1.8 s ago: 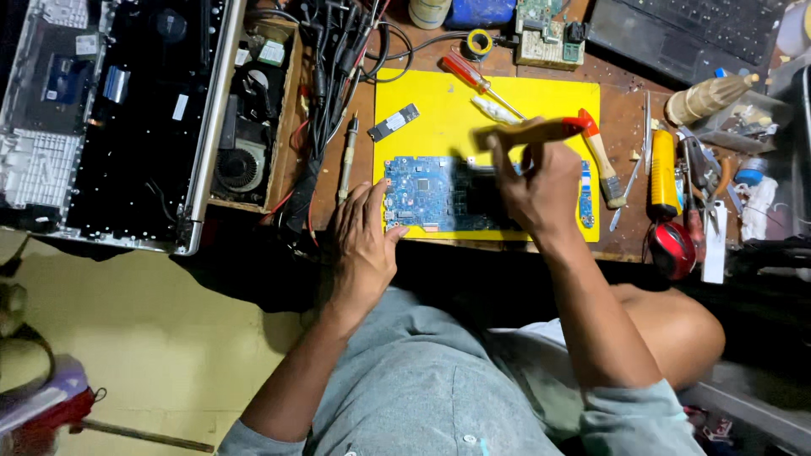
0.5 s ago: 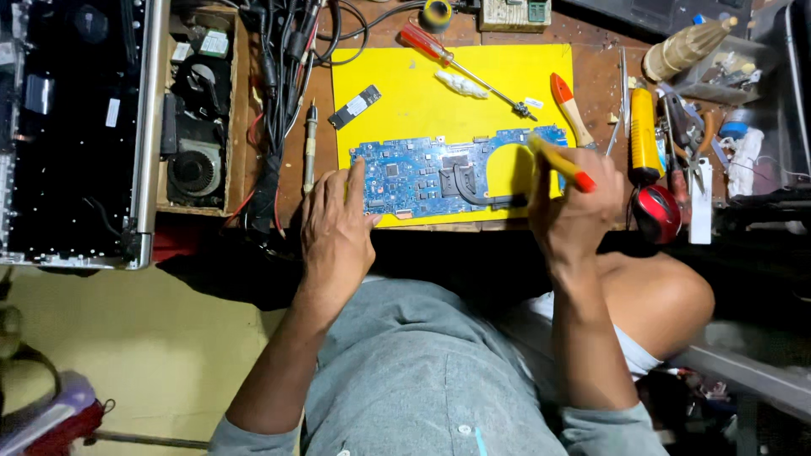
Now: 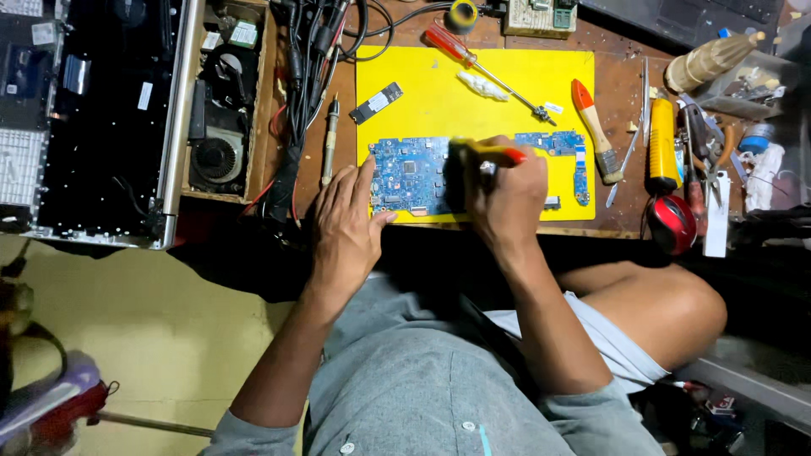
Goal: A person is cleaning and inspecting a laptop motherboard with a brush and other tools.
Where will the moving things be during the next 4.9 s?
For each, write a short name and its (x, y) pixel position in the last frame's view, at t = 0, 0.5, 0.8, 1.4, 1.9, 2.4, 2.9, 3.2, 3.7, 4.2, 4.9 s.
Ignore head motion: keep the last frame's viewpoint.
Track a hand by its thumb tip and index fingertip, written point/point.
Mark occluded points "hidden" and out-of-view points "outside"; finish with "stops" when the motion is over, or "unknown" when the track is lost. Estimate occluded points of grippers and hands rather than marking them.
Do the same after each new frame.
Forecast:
yellow paintbrush with red tip: (488, 153) (461, 189) (463, 164) (445, 156) (549, 150) (577, 157) (626, 185) (612, 194) (479, 241) (470, 188) (400, 221)
left hand: (391, 213)/(371, 157) (353, 211)/(365, 160) (341, 207)/(359, 154) (346, 193)/(357, 142) (444, 206)/(459, 174) (468, 217)/(478, 190) (466, 216)/(473, 190) (445, 215)/(442, 194) (437, 214)/(440, 176) (394, 227)/(358, 175) (363, 235)/(362, 181)
right hand: (460, 152)/(478, 153) (413, 203)/(426, 197) (411, 177)/(425, 176) (407, 166)/(419, 160) (509, 159)/(524, 155) (538, 162)/(552, 162) (580, 170)/(600, 176) (574, 183)/(586, 184) (455, 252)/(461, 237) (452, 189)/(461, 191) (393, 240)/(401, 225)

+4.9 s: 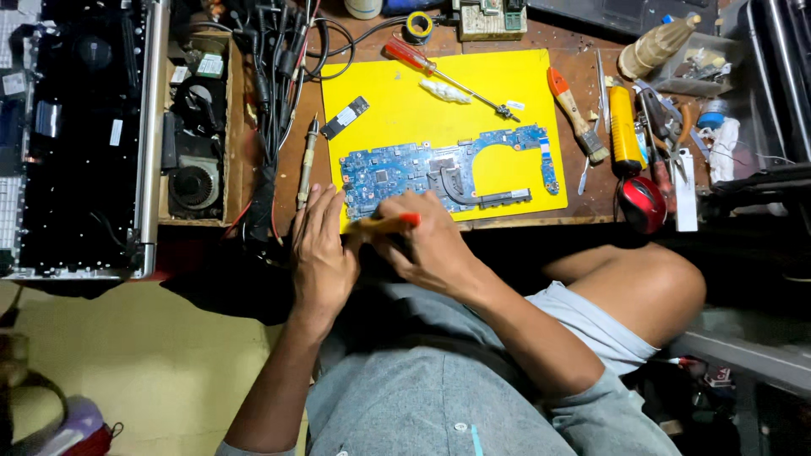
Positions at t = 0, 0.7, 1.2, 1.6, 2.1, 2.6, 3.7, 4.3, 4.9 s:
yellow paintbrush with red tip: (380, 227) (417, 150) (410, 145) (398, 204) (389, 229) (416, 193) (630, 129) (621, 121) (583, 134)
left hand: (348, 245)/(341, 192) (365, 236)/(343, 201) (369, 236)/(345, 209) (367, 237)/(345, 212) (350, 242)/(344, 193) (375, 237)/(349, 196) (377, 238)/(353, 199) (377, 239)/(353, 199) (340, 196)/(342, 179)
right hand: (375, 246)/(381, 231) (376, 161)/(389, 155) (391, 155)/(400, 153) (381, 221)/(387, 208) (368, 254)/(375, 243) (393, 206)/(399, 207) (591, 123)/(598, 131) (602, 152)/(625, 140) (501, 172)/(509, 162)

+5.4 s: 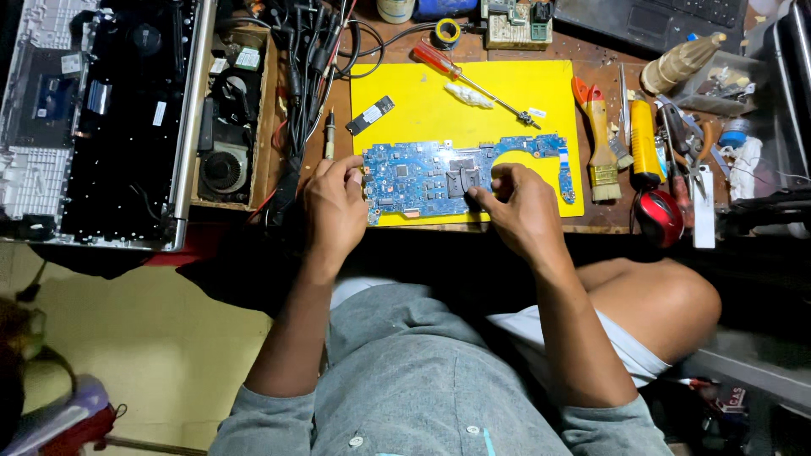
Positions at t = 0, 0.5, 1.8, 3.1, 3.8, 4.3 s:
black M.2 SSD stick with white label: (370, 115) (370, 115) (370, 115) (405, 121) (469, 194) (464, 205)
left hand: (354, 174)/(360, 163) (362, 169)/(363, 141) (367, 171)/(365, 149) (399, 125)/(391, 125) (465, 200)/(463, 209) (453, 205)/(463, 224)
right hand: (475, 193)/(495, 178) (479, 184)/(498, 168) (482, 180)/(494, 172) (468, 172)/(471, 159) (489, 169)/(481, 178) (475, 183)/(463, 182)

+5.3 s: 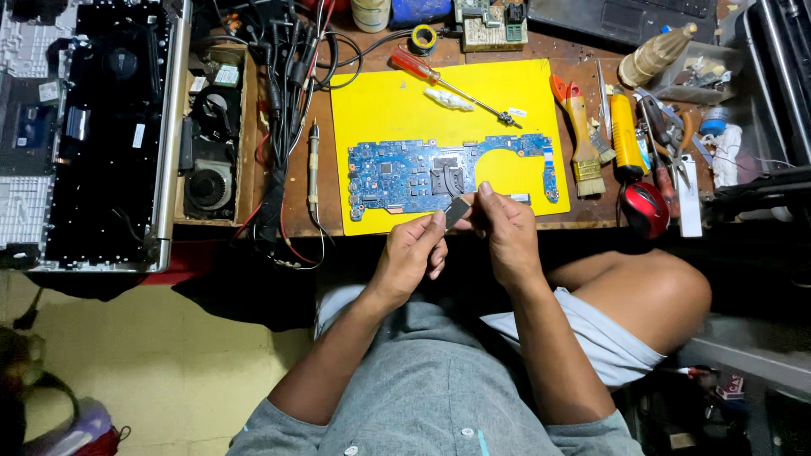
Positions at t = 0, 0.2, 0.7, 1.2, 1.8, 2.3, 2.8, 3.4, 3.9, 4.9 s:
black M.2 SSD stick with white label: (449, 219) (447, 219) (444, 224) (447, 228) (416, 215) (412, 173) (373, 170) (361, 171) (359, 172) (349, 168)
left hand: (446, 208)/(451, 250) (441, 207)/(448, 251) (434, 205)/(457, 250) (442, 207)/(453, 259) (410, 214)/(429, 211) (333, 173)/(338, 154) (343, 187)/(343, 176) (336, 186)/(342, 171) (335, 188)/(342, 171) (369, 215)/(349, 168)
right hand: (478, 182)/(450, 206) (477, 186)/(447, 202) (480, 189)/(453, 198) (471, 197)/(462, 205) (421, 230)/(425, 219) (431, 167)/(428, 143) (388, 143)/(392, 137) (366, 144)/(368, 137) (363, 146)/(363, 140) (367, 202)/(353, 142)

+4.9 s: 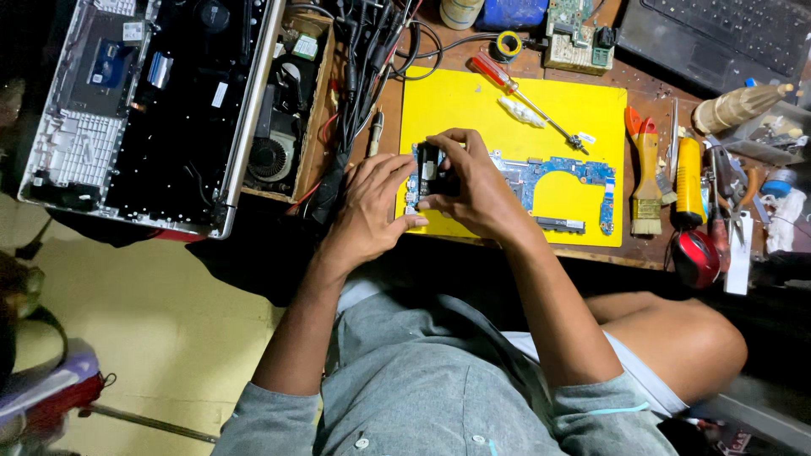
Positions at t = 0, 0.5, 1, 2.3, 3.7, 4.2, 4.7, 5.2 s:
black M.2 SSD stick with white label: (428, 170) (429, 169) (431, 172) hidden (451, 174) stops
red-handled screwdriver: (525, 98) (525, 98) (525, 98) (533, 90) (632, 187) (643, 200) (637, 212) (634, 214)
left hand: (428, 218)/(416, 167) (428, 219)/(415, 167) (427, 216)/(426, 168) (457, 202)/(439, 167) (540, 212)/(542, 195) (538, 210)/(544, 199) stops
right hand: (430, 205)/(429, 142) (423, 203)/(426, 145) (422, 205)/(428, 148) (571, 125)/(568, 120) (581, 197)/(581, 188) (580, 206)/(585, 197) (582, 210)/(591, 204) (581, 215)/(591, 209)

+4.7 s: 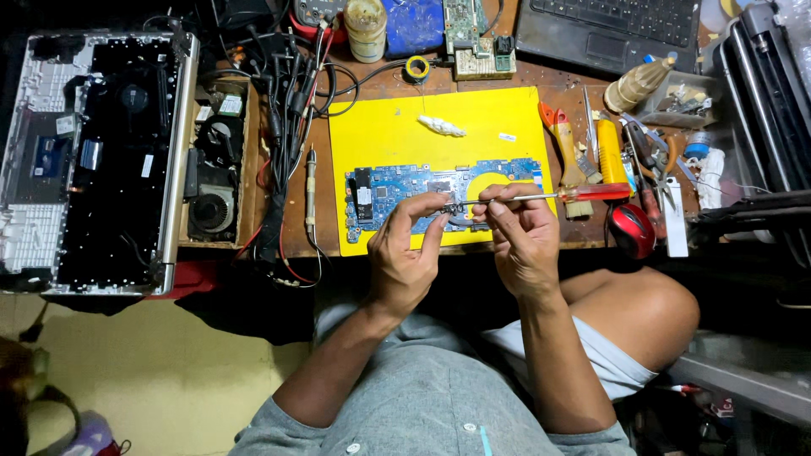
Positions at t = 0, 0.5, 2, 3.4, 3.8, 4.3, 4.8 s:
red-handled screwdriver: (540, 198) (538, 200) (533, 199) (537, 207) (538, 207) (538, 211) (536, 215)
left hand: (439, 216)/(442, 198) (443, 219)/(443, 203) (437, 223)/(441, 209) (432, 220)/(438, 209) (432, 221)/(438, 207) (436, 226)/(439, 216) (426, 223)/(434, 212)
right hand: (495, 205)/(502, 198) (496, 209)/(504, 202) (493, 207)/(496, 198) (483, 213)/(488, 211) (483, 214)/(489, 210) (478, 218)/(484, 215) (473, 220)/(478, 219)

